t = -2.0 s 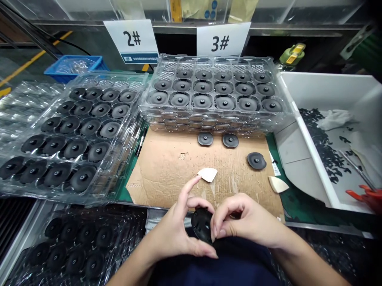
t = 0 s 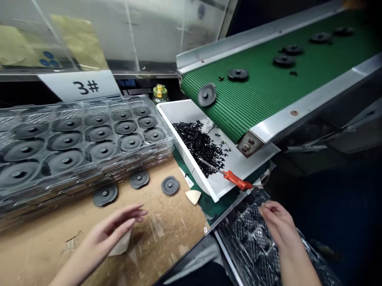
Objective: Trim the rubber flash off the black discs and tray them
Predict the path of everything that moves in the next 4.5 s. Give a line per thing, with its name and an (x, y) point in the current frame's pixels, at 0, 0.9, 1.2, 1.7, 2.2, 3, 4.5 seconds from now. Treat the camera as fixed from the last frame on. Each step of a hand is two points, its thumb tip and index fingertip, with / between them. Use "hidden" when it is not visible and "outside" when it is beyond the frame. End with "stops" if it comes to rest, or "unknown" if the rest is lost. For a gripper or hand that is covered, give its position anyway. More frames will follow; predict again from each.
black rubber disc: (207, 95) (185, 105) (81, 212) (93, 237) (96, 232) (96, 274) outside
cream wedge-shaped sponge: (121, 244) (121, 244) (121, 244) (121, 244) (121, 244) hidden outside
left hand: (136, 222)/(143, 208) (31, 224)/(49, 208) (29, 220)/(70, 200) (37, 216)/(73, 197) (56, 210)/(80, 194) outside/(90, 250) outside/(58, 279)
right hand: (262, 208)/(262, 208) (158, 112)/(151, 89) (26, 269)/outside (62, 269)/(58, 220) (63, 260)/(70, 220) outside/(99, 248) outside

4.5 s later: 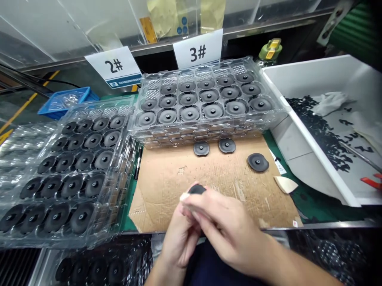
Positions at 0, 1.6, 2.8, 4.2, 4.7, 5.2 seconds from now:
black rubber disc: (196, 195) hidden (192, 211) (189, 226) (191, 229) (193, 231)
cream wedge-shaped sponge: (190, 202) (183, 228) (191, 200) (212, 205) (198, 205) (171, 220)
right hand: (204, 210)/(186, 199) (205, 222)/(188, 227) (209, 211)/(197, 193) (219, 201)/(208, 193) (208, 212)/(187, 213) (197, 222)/(177, 222)

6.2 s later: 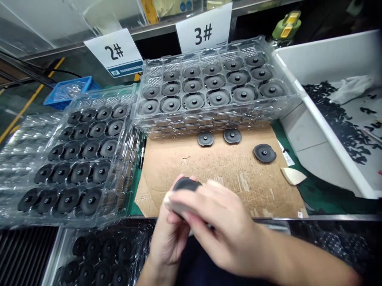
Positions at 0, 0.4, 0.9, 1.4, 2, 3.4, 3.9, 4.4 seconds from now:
black rubber disc: (186, 193) (192, 210) (192, 214) (189, 219) (203, 271) hidden hidden hidden
cream wedge-shaped sponge: (174, 202) (182, 203) (207, 169) stops
left hand: (179, 206)/(182, 180) (187, 206)/(195, 184) (173, 219)/(192, 191) (173, 224)/(178, 188) outside/(197, 248) outside (187, 153)/(189, 148) (180, 145)/(182, 151)
right hand: (196, 209)/(178, 194) (203, 207)/(178, 209) (209, 167)/(199, 161) (221, 190)/(211, 185) (221, 271)/(212, 263) unknown

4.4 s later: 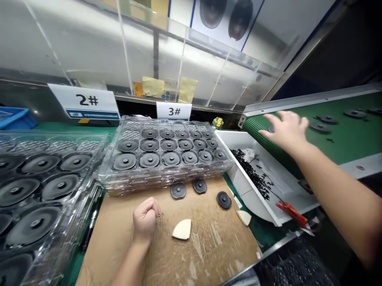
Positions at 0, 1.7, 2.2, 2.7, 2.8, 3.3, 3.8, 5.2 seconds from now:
black rubber disc: (272, 129) (209, 224) (210, 224) (206, 240) (200, 254) (190, 262) (170, 270) hidden
cream wedge-shaped sponge: (183, 230) (183, 230) (183, 230) (183, 230) (183, 230) (183, 230) (181, 234) outside
right hand: (258, 130)/(268, 117) (216, 234)/(215, 214) (216, 234)/(215, 214) (214, 253)/(214, 219) (211, 272)/(206, 227) (201, 280)/(191, 232) (190, 237)/(184, 226) (208, 284)/outside

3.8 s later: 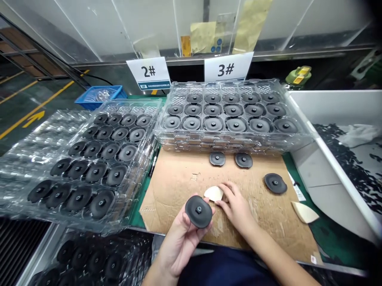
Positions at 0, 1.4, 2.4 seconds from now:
black rubber disc: (199, 211) hidden (204, 232)
cream wedge-shaped sponge: (214, 194) (190, 240) (198, 247)
right hand: (221, 198)/(217, 188) (225, 235)/(203, 228) (224, 253)/(203, 237)

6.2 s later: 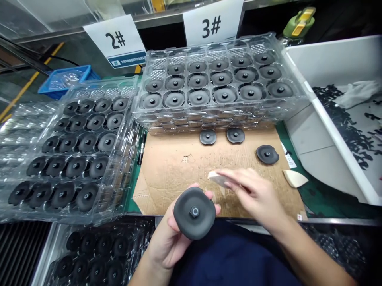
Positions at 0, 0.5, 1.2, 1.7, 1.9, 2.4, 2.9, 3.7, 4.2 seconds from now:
black rubber disc: (195, 213) (195, 214) (190, 198) (193, 207) (192, 208) (189, 211) (192, 199) (205, 231) (211, 229)
cream wedge-shaped sponge: (220, 180) (174, 205) (184, 211) (207, 196) (176, 221) (207, 173) (206, 176) stops
left hand: (176, 218)/(197, 189) (186, 198)/(202, 193) (181, 203)/(185, 183) (177, 221)/(185, 183) unknown
right hand: (229, 188)/(215, 178) (204, 199)/(179, 202) (199, 222)/(178, 207) (218, 211)/(198, 196) (198, 226)/(172, 219) (211, 172)/(200, 165) (219, 182)/(209, 177) (220, 242)/(213, 226) (227, 190)/(219, 188)

